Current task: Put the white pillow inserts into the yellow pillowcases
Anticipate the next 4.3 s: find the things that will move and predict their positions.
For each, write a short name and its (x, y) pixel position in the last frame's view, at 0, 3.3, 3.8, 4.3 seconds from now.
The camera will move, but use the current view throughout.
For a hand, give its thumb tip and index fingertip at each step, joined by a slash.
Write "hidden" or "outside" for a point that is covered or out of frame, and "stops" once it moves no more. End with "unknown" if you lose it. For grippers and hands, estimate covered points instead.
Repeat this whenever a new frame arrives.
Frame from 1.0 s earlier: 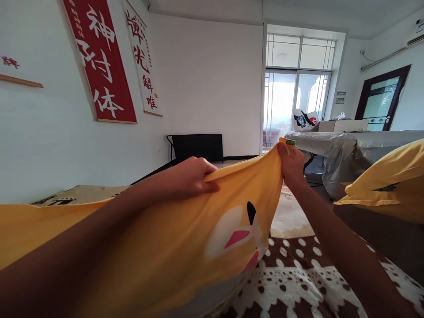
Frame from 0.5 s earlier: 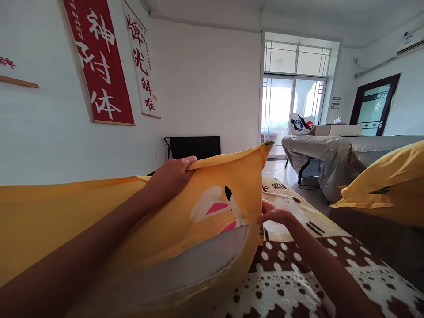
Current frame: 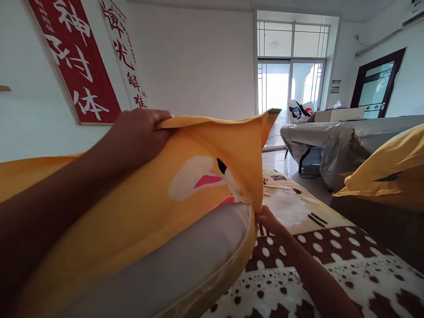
yellow pillowcase with rabbit print: (146, 208) (150, 224) (157, 219) (149, 228)
white pillow insert: (169, 265) (175, 257) stops
left hand: (171, 133)/(173, 135) (258, 253)/(259, 257) (266, 280)/(271, 266) (272, 264)/(270, 267)

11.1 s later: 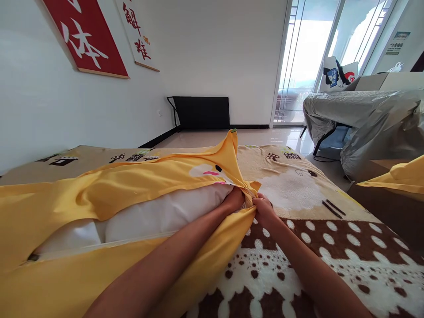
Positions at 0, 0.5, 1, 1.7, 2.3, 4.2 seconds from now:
yellow pillowcase with rabbit print: (129, 187) (132, 186) (130, 184) (132, 182) (131, 183) (165, 208)
left hand: (252, 190)/(255, 188) (252, 204)/(251, 202) (254, 196)/(254, 196) (248, 200)/(252, 201) (250, 200)/(253, 198) unknown
right hand: (252, 204)/(248, 198) (250, 203)/(251, 204) (249, 195)/(250, 196) (252, 206)/(252, 208) (254, 208)/(254, 209) (251, 209)/(256, 210)

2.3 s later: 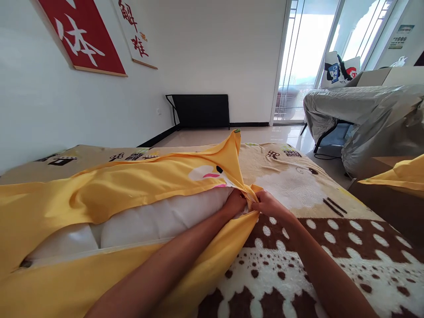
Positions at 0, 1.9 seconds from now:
yellow pillowcase with rabbit print: (129, 184) (164, 208)

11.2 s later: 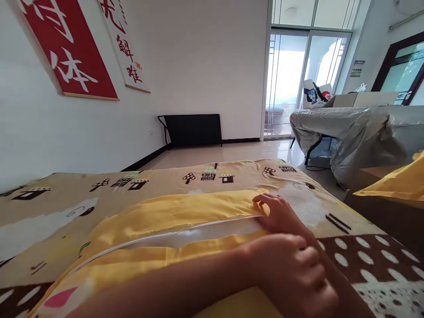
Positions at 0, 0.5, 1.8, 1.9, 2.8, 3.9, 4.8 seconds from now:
yellow pillowcase with rabbit print: (176, 219) (180, 219) (177, 219) (179, 214) (186, 213) stops
white pillow insert: (179, 238) (179, 238) (141, 263) (141, 260) hidden hidden (157, 256)
left hand: (335, 305)/(308, 285) (279, 265)/(270, 275) (259, 226)/(263, 212) (264, 223)/(262, 218) unknown
right hand: (260, 211)/(254, 202) (259, 218)/(248, 213) (266, 203)/(263, 198) (266, 202)/(262, 196) (277, 206)/(267, 204) (278, 205)/(265, 190) (272, 203)/(263, 195)

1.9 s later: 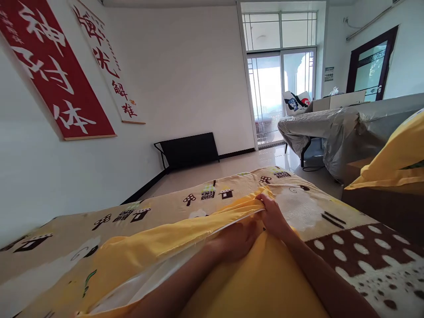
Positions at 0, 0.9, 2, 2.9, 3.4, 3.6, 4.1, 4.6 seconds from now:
yellow pillowcase with rabbit print: (182, 237) (189, 235) (194, 234) (192, 237) stops
white pillow insert: (152, 278) hidden hidden (165, 279) (173, 273) (171, 274) (168, 278) (167, 277)
right hand: (260, 212)/(255, 207) (271, 214)/(263, 214) (272, 213)/(259, 201) (266, 212)/(257, 206) (270, 212)/(259, 205) (267, 214)/(254, 208) (265, 212)/(253, 204) (268, 211)/(254, 203)

